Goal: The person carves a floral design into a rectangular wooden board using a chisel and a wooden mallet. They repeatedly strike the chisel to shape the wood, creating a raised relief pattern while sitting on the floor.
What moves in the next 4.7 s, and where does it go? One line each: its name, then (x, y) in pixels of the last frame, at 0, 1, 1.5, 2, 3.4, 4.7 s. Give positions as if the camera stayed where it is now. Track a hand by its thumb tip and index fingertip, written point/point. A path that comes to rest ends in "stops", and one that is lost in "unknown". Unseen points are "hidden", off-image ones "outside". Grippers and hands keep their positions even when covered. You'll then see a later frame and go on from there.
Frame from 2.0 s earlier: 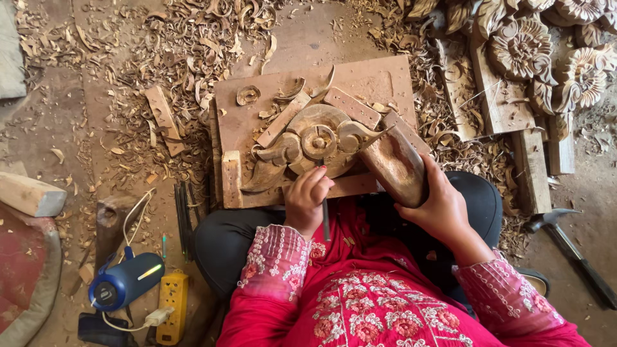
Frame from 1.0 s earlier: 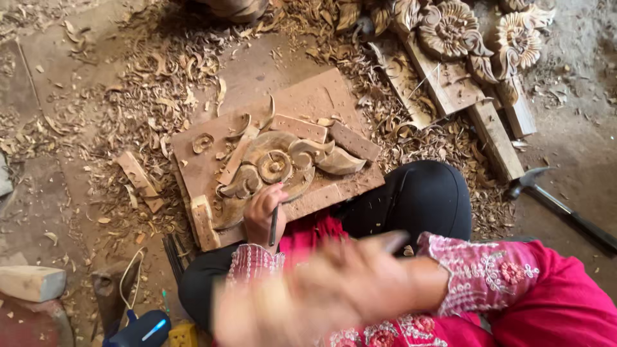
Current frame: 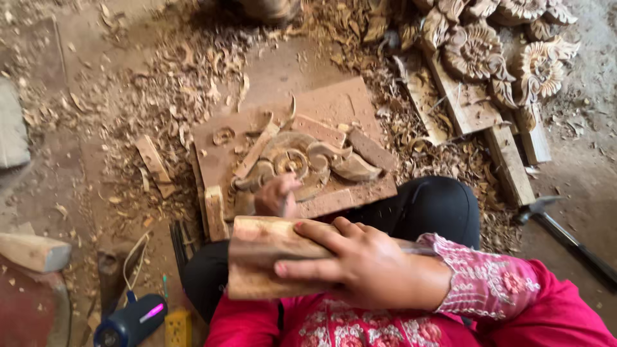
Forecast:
wooden mallet: (294, 258) (430, 181) (429, 181) (402, 133) (404, 149) (164, 98)
thin metal chisel: (285, 200) (351, 150) (348, 148) (338, 145) (237, 180) (255, 161)
left hand: (288, 185)/(292, 182) (374, 152)/(371, 136) (372, 143)/(370, 145) (356, 133)/(353, 143) (249, 171)/(245, 174) (270, 156)/(263, 159)
right hand: (337, 296)/(290, 278) (426, 217)/(447, 169) (427, 215)/(448, 167) (401, 179)/(433, 98) (391, 186)/(426, 120) (199, 139)/(110, 79)

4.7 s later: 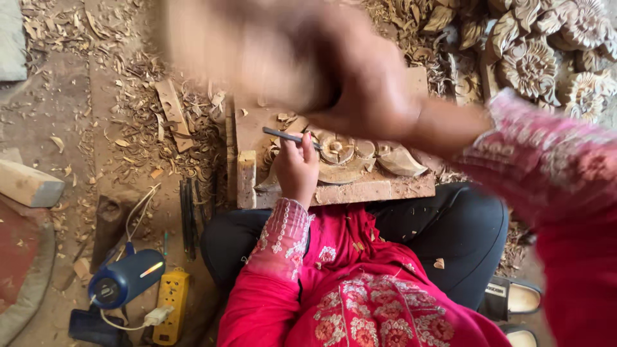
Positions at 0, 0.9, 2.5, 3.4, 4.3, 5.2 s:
wooden mallet: (260, 53) (317, 87) (347, 9) hidden (407, 162) (408, 164)
thin metal chisel: (292, 139) (310, 163) (307, 87) (317, 96) (328, 102) (363, 96)
left hand: (309, 137)/(300, 138) (324, 152)/(324, 154) (320, 105)/(313, 104) (327, 113)/(320, 113) (338, 116)/(335, 116) (355, 118)/(350, 114)
right hand: (275, 109)/(220, 16) (334, 111)/(327, 54) outside/(354, 4) unknown

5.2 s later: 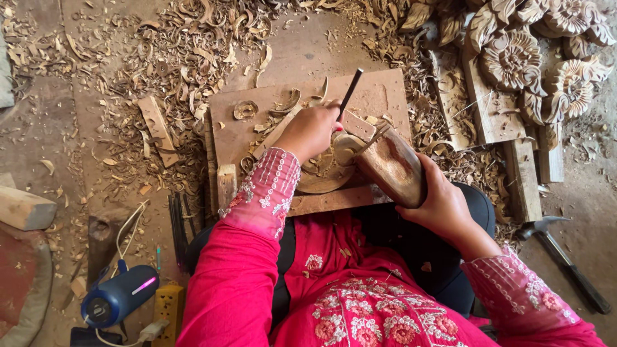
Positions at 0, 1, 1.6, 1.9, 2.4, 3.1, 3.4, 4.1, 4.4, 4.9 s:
wooden mallet: (393, 167) (514, 46) (431, 86) (481, 192) (488, 197) (518, 203) (427, 207) (413, 212) (514, 281) (447, 211)
thin metal chisel: (345, 102) (344, 105) (292, 137) (263, 154) (389, 195) (377, 190) (360, 185) (352, 181) (359, 183) (358, 185)
left hand: (338, 124)/(333, 120) (336, 130)/(333, 122) (329, 137)/(329, 134) (279, 172)/(282, 161) (404, 204)/(406, 193) (400, 199)/(392, 195) (389, 193)/(379, 190) (387, 192)/(374, 190) (383, 191)/(377, 189) (379, 191)/(373, 192)
right hand: (399, 210)/(421, 153) (438, 68)/outside (424, 145)/(469, 83) (462, 228)/(518, 186) (464, 228)/(528, 193) (488, 248)/(561, 207) (423, 260)/(478, 211) (412, 257)/(447, 208) (421, 272)/(438, 230) (414, 261)/(460, 207)

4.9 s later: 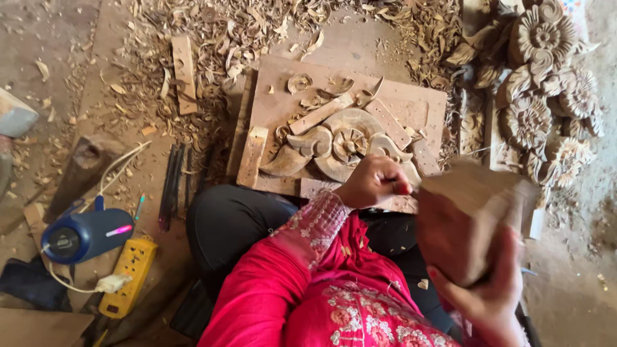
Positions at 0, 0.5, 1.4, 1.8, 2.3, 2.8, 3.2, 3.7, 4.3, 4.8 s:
wooden mallet: (469, 224) (438, 222) (417, 181) (417, 182) (420, 180) (347, 145) (323, 143) (394, 102) (372, 116) (442, 144)
thin metal chisel: (388, 179) (374, 181) (288, 167) (289, 168) (298, 163) hidden hidden hidden (278, 150) (313, 157)
left hand: (408, 190)/(398, 190) (387, 209)/(388, 196) (307, 163)/(304, 160) (308, 161)/(304, 159) (320, 154)/(316, 154) (332, 132)/(326, 132) (336, 127)/(329, 127) (335, 124)/(326, 123) (313, 135)/(309, 134) (331, 167)/(336, 163)
right hand: (423, 263)/(485, 222) (417, 266)/(475, 219) (403, 223)/(449, 176) (401, 223)/(447, 176) (409, 220)/(458, 166) (368, 160)/(346, 152) (363, 152)/(351, 142) (404, 130)/(364, 114) (391, 163)/(409, 106) (429, 190)/(484, 140)

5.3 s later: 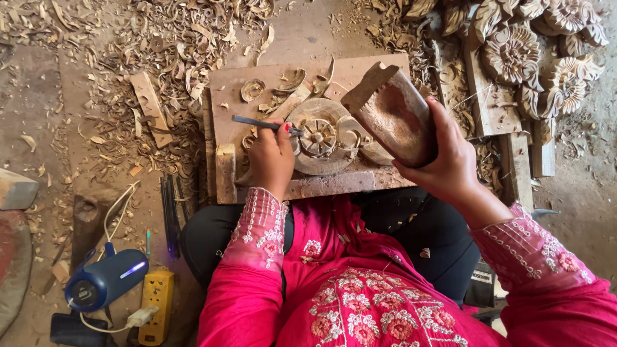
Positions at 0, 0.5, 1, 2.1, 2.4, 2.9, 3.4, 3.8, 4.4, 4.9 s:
wooden mallet: (393, 116) (381, 78) (298, 38) (372, 52) (374, 48) (389, 23) (339, 23) (367, 57) (420, 72) (453, 47)
thin metal chisel: (268, 125) (281, 116) (287, 112) (284, 102) (288, 99) (301, 96) (307, 90) (267, 104) (308, 101) (319, 97)
left hand: (284, 125)/(278, 122) (293, 118)/(291, 119) (299, 117)/(292, 118) (299, 111)/(293, 107) (301, 109)/(299, 110) (311, 113)/(305, 114) (313, 115)/(308, 112) (288, 106)/(290, 109) (320, 118)/(315, 116) (326, 117)/(320, 117)
right hand: (397, 162)/(432, 98) (377, 135)/(434, 61) (317, 76)/(302, 11) (384, 103)/(417, 33) (384, 101)/(439, 20) (358, 53)/outside (373, 67)/(368, 1) (378, 117)/(401, 33) (417, 139)/(466, 56) (405, 93)/(490, 9)

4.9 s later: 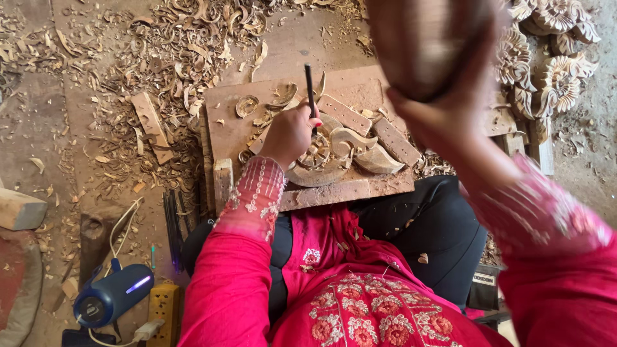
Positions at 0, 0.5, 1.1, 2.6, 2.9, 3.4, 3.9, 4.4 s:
wooden mallet: (429, 43) (373, 54) (373, 55) (412, 102) (416, 76) (393, 92) (473, 139) (501, 172)
thin metal chisel: (312, 100) (315, 113) (323, 101) (349, 125) (342, 125) (350, 129) (370, 152) (363, 159)
left hand: (319, 119)/(314, 120) (320, 124)/(316, 123) (313, 129)/(314, 122) (352, 122)/(359, 129) (345, 121)/(352, 128) (366, 123)/(365, 127) (384, 151)/(371, 156) (368, 160)/(368, 163)
right hand: (390, 90)/(458, 6) (382, 71)/(401, 41) (396, 102)/(413, 33) (419, 169)/(449, 78) (392, 150)/(409, 60) (414, 150)/(424, 49) (463, 183)/(518, 100) (457, 210)/(495, 145)

